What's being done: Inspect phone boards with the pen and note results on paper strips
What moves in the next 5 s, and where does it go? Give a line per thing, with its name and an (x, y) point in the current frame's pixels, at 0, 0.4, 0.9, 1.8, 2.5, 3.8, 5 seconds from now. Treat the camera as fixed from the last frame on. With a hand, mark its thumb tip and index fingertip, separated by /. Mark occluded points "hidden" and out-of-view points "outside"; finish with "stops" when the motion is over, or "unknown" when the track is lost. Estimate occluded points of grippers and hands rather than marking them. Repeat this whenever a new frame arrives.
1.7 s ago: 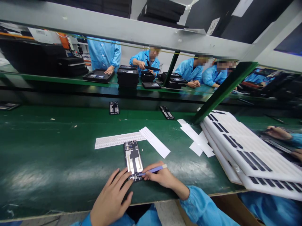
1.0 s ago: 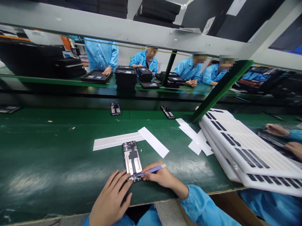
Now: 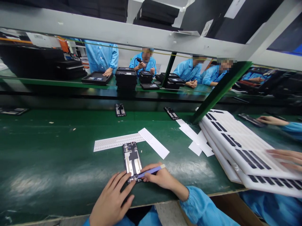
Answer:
purple tweezers: (151, 171) (151, 171) (151, 173) (153, 167) (160, 137) (165, 132) (164, 136)
black and silver phone board: (133, 162) (132, 162) (132, 162) (134, 162) (135, 159) (137, 105) (127, 110)
left hand: (130, 195)/(136, 181) (130, 196)/(135, 182) (129, 196)/(133, 183) (130, 194)/(134, 181) (141, 174)/(145, 165) (141, 112)/(139, 112) (156, 154)/(155, 144)
right hand: (144, 176)/(140, 173) (144, 174)/(142, 171) (144, 179)/(140, 176) (145, 173)/(142, 172) (156, 134)/(152, 134) (160, 132)/(158, 130) (158, 137)/(157, 138)

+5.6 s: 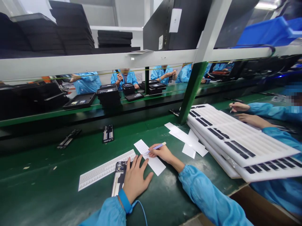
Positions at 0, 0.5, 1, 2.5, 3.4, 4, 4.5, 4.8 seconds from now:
purple tweezers: (156, 148) (146, 157) (135, 168) (135, 170) (116, 157) (116, 158) (117, 156) (135, 170)
black and silver phone board: (119, 178) (123, 186) (131, 194) (134, 198) (131, 196) stops
left hand: (152, 173)/(149, 159) (132, 219)/(134, 208) (135, 224)/(137, 210) (119, 191)/(123, 179) (102, 179)/(104, 174) (101, 179)/(104, 174) (102, 179)/(102, 172) (104, 189)/(108, 180)
right hand: (149, 150)/(149, 150) (136, 159)/(137, 159) (126, 173)/(128, 172) (125, 178)/(128, 176) (109, 165)/(110, 164) (108, 165)/(110, 164) (107, 163)/(111, 162) (126, 174)/(128, 173)

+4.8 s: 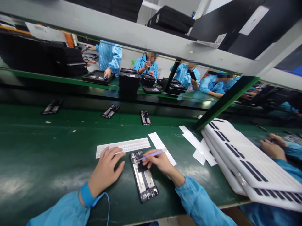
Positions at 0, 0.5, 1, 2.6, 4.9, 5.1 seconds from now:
purple tweezers: (152, 155) (166, 183) (167, 182) (167, 185) hidden (236, 127)
black and silver phone board: (143, 176) (143, 174) (145, 174) (148, 175) (147, 110) (132, 113)
left hand: (122, 162)/(126, 156) (145, 211)/(146, 198) (146, 211)/(146, 197) (146, 210)/(147, 203) (135, 117)/(130, 112) (135, 115)/(128, 112)
right hand: (146, 156)/(144, 156) (158, 187)/(155, 186) (160, 189)/(155, 187) (159, 193)/(155, 191) unknown

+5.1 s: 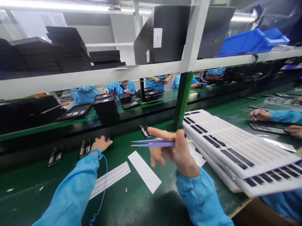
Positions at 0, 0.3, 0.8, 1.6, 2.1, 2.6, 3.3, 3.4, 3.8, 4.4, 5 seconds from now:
purple tweezers: (156, 144) (143, 140) (155, 154) (155, 155) (156, 155) (143, 190) (142, 191) (141, 190) (123, 166) (108, 174) (118, 183)
black and silver phone board: (85, 148) (112, 177) (132, 217) (135, 225) (135, 225) (135, 223) (134, 225) outside outside stops
left hand: (111, 141)/(105, 140) (111, 185)/(107, 177) outside/(133, 209) unknown
right hand: (179, 128)/(140, 129) (142, 138)/(133, 138) (148, 156)/(149, 157) (147, 158)/(148, 158) (149, 156)/(150, 155) (131, 196)/(134, 193) (129, 196)/(133, 195) (131, 192)/(135, 193) (111, 172)/(115, 172) (99, 182)/(100, 182) (103, 189)/(108, 186)

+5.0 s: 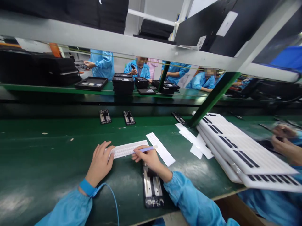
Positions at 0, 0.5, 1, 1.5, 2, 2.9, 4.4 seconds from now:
purple tweezers: (146, 149) (173, 195) (176, 195) (176, 195) (175, 196) (176, 196) (175, 198)
left hand: (113, 154)/(115, 149) (144, 219)/(150, 204) (144, 218)/(150, 202) (145, 218)/(150, 202) (144, 215)/(154, 202) (145, 218)/(151, 201) (148, 217)/(151, 203)
right hand: (136, 150)/(135, 151) (163, 198)/(160, 197) (166, 196)/(163, 196) (166, 197)/(162, 197) (165, 196)/(162, 196) (165, 197)/(162, 197) (164, 200)/(161, 202)

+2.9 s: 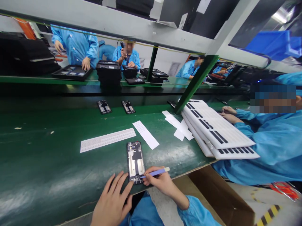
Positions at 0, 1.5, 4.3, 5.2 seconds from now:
black and silver phone board: (136, 162) (136, 162) (106, 104) (106, 104)
black and silver phone board: (104, 107) (104, 107) (109, 121) (126, 142)
left hand: (128, 194)/(134, 180) (130, 193)/(133, 182) (111, 138)/(115, 137) unknown

